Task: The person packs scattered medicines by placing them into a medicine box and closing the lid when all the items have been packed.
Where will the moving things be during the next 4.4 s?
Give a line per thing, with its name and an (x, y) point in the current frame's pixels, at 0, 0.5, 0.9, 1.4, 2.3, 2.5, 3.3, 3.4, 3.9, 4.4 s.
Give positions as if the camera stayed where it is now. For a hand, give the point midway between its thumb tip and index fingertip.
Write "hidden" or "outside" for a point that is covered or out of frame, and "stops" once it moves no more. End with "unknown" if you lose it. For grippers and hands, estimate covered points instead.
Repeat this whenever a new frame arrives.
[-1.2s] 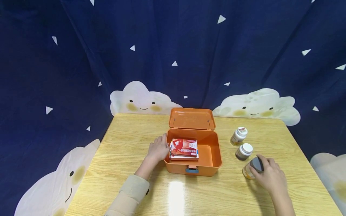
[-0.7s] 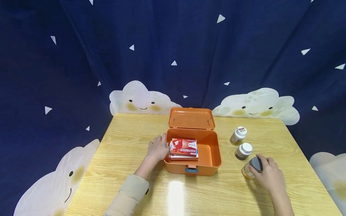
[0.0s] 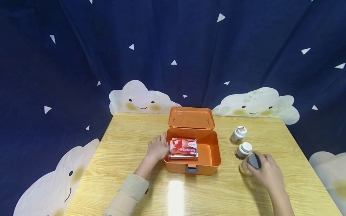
clear bottle with gray cap: (250, 164) (249, 155) (244, 145) (236, 136) (219, 131) (216, 132) (208, 136) (208, 137) (205, 139) (204, 141)
right hand: (252, 158) (251, 149) (246, 140) (237, 132) (219, 127) (216, 128) (207, 132) (206, 133) (203, 135) (202, 137)

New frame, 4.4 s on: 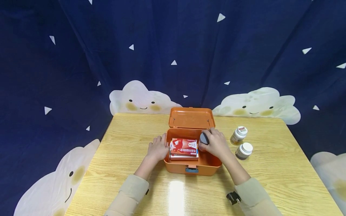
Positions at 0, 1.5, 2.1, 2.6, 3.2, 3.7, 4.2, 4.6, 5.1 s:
right hand: (202, 138) (203, 139) (202, 139) (202, 138) (206, 132) (217, 129) (230, 128) (238, 132) (245, 140)

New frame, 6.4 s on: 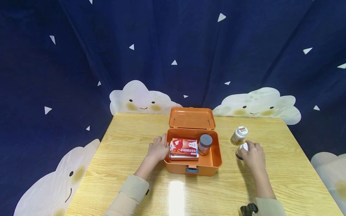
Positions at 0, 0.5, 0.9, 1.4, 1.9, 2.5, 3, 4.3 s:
dark bottle with white cap: (242, 151) (243, 151) (242, 151) (242, 147) (241, 144) (237, 139) (230, 136) (213, 146)
right hand: (246, 145) (246, 145) (246, 145) (246, 141) (245, 137) (242, 133) (233, 131) (214, 140)

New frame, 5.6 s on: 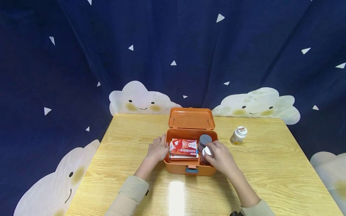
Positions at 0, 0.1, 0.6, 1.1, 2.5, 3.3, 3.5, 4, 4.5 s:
right hand: (207, 150) (207, 150) (205, 153) (204, 155) (204, 157) (222, 126) (230, 125) (240, 127) (240, 129)

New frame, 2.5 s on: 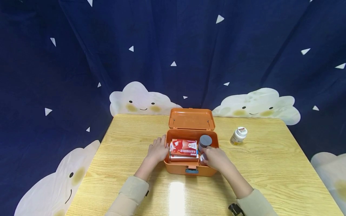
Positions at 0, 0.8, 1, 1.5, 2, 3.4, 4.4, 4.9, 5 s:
white bottle with labeled cap: (239, 136) (239, 136) (239, 136) (239, 136) (236, 136) (236, 128) (214, 133) (207, 137) (206, 138)
right hand: (204, 157) (222, 127) (230, 125) (240, 128) (240, 129) (242, 122) (220, 128) (213, 132) (211, 133)

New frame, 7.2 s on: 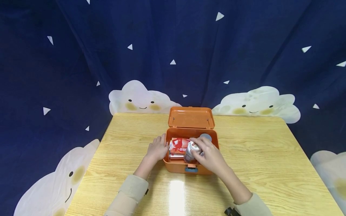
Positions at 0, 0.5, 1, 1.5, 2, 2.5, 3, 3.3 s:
white bottle with labeled cap: (192, 151) (191, 154) (190, 156) (189, 156) (188, 157) (190, 158) stops
right hand: (192, 145) (189, 149) (188, 152) (187, 155) (186, 158) (188, 161) (189, 161) (191, 157)

